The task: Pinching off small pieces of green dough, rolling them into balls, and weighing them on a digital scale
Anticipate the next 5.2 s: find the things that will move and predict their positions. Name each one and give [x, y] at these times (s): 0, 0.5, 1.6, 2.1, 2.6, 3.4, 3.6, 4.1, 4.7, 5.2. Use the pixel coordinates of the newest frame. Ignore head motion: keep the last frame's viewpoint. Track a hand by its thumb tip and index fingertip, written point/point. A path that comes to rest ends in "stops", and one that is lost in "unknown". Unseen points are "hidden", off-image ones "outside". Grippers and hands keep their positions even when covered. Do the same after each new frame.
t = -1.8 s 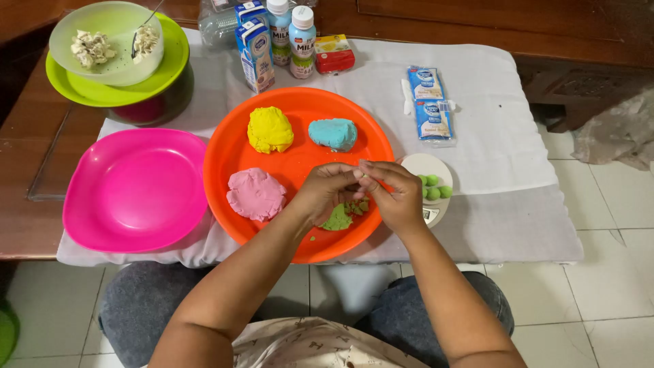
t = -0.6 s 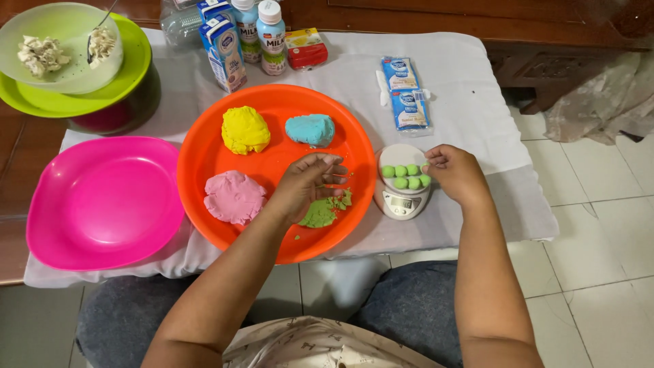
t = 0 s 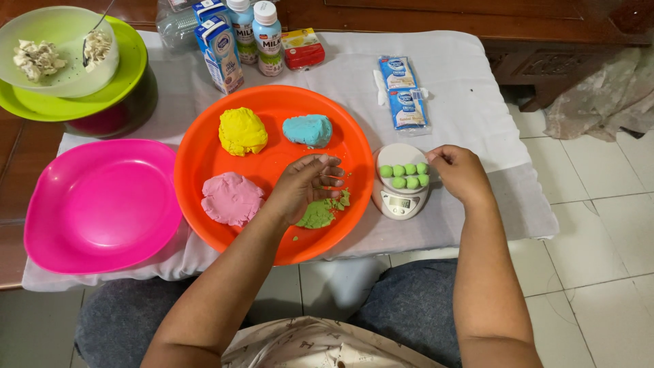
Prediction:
small green dough ball: [410, 169] [410, 169] [410, 167] [409, 167] [410, 166] [358, 165] [312, 185] [303, 182] [308, 177] [310, 170]
left hand: [325, 156]/[336, 161] [323, 154]/[335, 160] [311, 146]/[328, 154] [311, 147]/[328, 155] [312, 146]/[329, 155] [305, 142]/[340, 154] [310, 145]/[325, 165] [280, 136]/[312, 166] [294, 140]/[318, 155] [285, 131]/[304, 163]
right hand: [433, 161]/[429, 159] [428, 165]/[424, 157] [404, 175]/[404, 165] [395, 172]/[396, 162] [405, 171]/[405, 164] [359, 172]/[361, 158] [362, 174]/[358, 162] [356, 194]/[353, 190] [337, 176]/[339, 175] [329, 171]/[322, 158]

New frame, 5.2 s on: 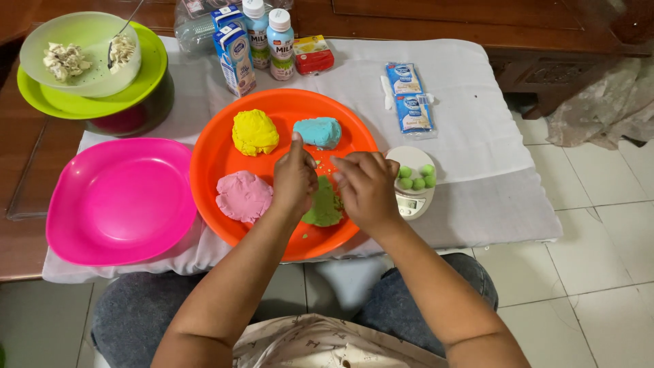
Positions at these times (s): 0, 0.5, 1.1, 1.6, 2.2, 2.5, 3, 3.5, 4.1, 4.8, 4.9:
small green dough ball: [316, 172] [319, 164] hidden hidden hidden [321, 175] [319, 176] hidden hidden [332, 179] [334, 179]
left hand: [293, 134]/[311, 165] [320, 140]/[332, 150] [327, 168]/[335, 165] [312, 141]/[331, 157] [314, 142]/[317, 173] [329, 149]/[332, 170] [323, 158]/[327, 152] [321, 148]/[325, 178] [336, 166]/[338, 168] [327, 152]/[347, 173] [329, 152]/[351, 169]
right hand: [336, 173]/[330, 161] [336, 187]/[348, 199] [342, 206]/[342, 192] [337, 201]/[340, 193] [335, 202]/[340, 196] [337, 204]/[340, 199] [336, 203]/[338, 196] [339, 201]/[342, 196] [348, 194]/[348, 187] [331, 193]/[339, 167] [335, 186]/[337, 169]

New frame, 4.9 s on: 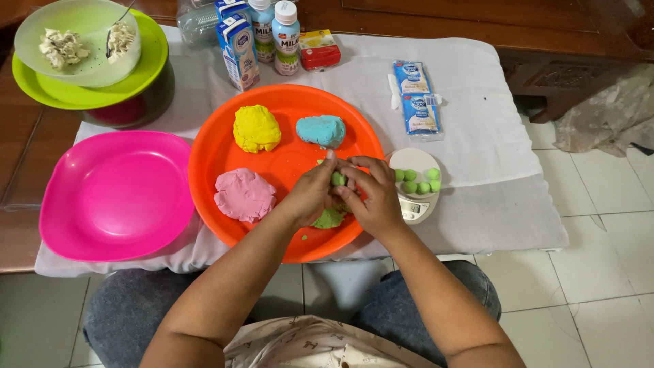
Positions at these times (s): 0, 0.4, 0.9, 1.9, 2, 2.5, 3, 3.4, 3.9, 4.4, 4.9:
small green dough ball: [337, 178] [353, 171] [352, 172] [351, 175] [352, 176] [351, 178] [352, 176] [348, 174] [351, 175] stops
left hand: [332, 150]/[354, 168] [348, 168]/[352, 171] [350, 177]/[349, 179] [348, 171]/[348, 179] [346, 165]/[348, 179] [345, 165]/[350, 179] [344, 166]/[351, 179] [344, 163]/[349, 176] [351, 173]/[351, 180] stops
right hand: [338, 185]/[341, 168] [348, 179]/[352, 165] [350, 183]/[351, 173] [353, 179]/[352, 166] [348, 185]/[353, 160] [345, 188]/[351, 167] [346, 185]/[354, 165] [339, 191]/[345, 165] [349, 180]/[353, 168] stops

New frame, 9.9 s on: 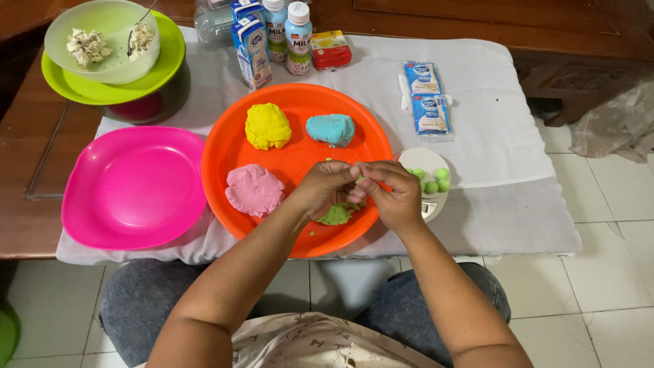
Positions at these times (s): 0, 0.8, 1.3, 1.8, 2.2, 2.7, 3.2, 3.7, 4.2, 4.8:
small green dough ball: [360, 179] hidden hidden [365, 175] [436, 166] [434, 176] stops
left hand: [358, 168]/[357, 178] [362, 175]/[362, 178] [359, 170]/[362, 178] [358, 165]/[362, 179] [347, 155]/[359, 166] [347, 156]/[360, 168] [342, 153]/[358, 167] stops
right hand: [359, 181]/[362, 171] [360, 182]/[363, 172] [358, 179]/[362, 169] [366, 180]/[369, 166] [437, 171]/[436, 161] [436, 170]/[432, 169] [448, 163]/[443, 161] [426, 161]/[422, 170] [410, 166]/[411, 167] [430, 143]/[418, 160]

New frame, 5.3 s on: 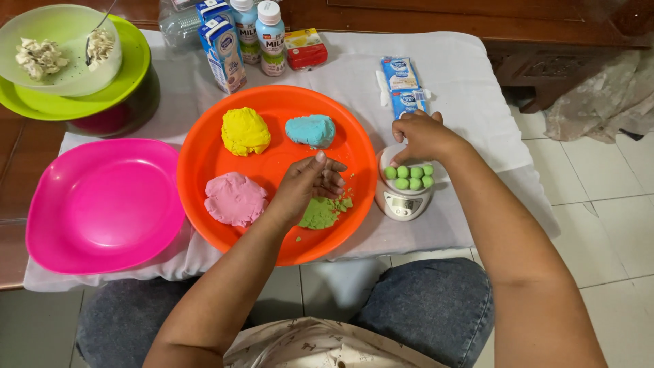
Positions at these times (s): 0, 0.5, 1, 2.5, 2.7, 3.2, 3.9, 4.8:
left hand: [321, 153]/[341, 166] [321, 153]/[341, 166] [281, 139]/[312, 145] [286, 141]/[315, 148] [283, 140]/[314, 146] [273, 138]/[308, 140] [269, 137]/[302, 137] [276, 138]/[308, 143]
right hand: [395, 166]/[401, 144] [397, 151]/[399, 146] [346, 170]/[351, 167] [386, 178]/[386, 168] [386, 167]/[385, 158] [345, 217]/[344, 210] [311, 199]/[323, 182] [393, 178]/[396, 166]

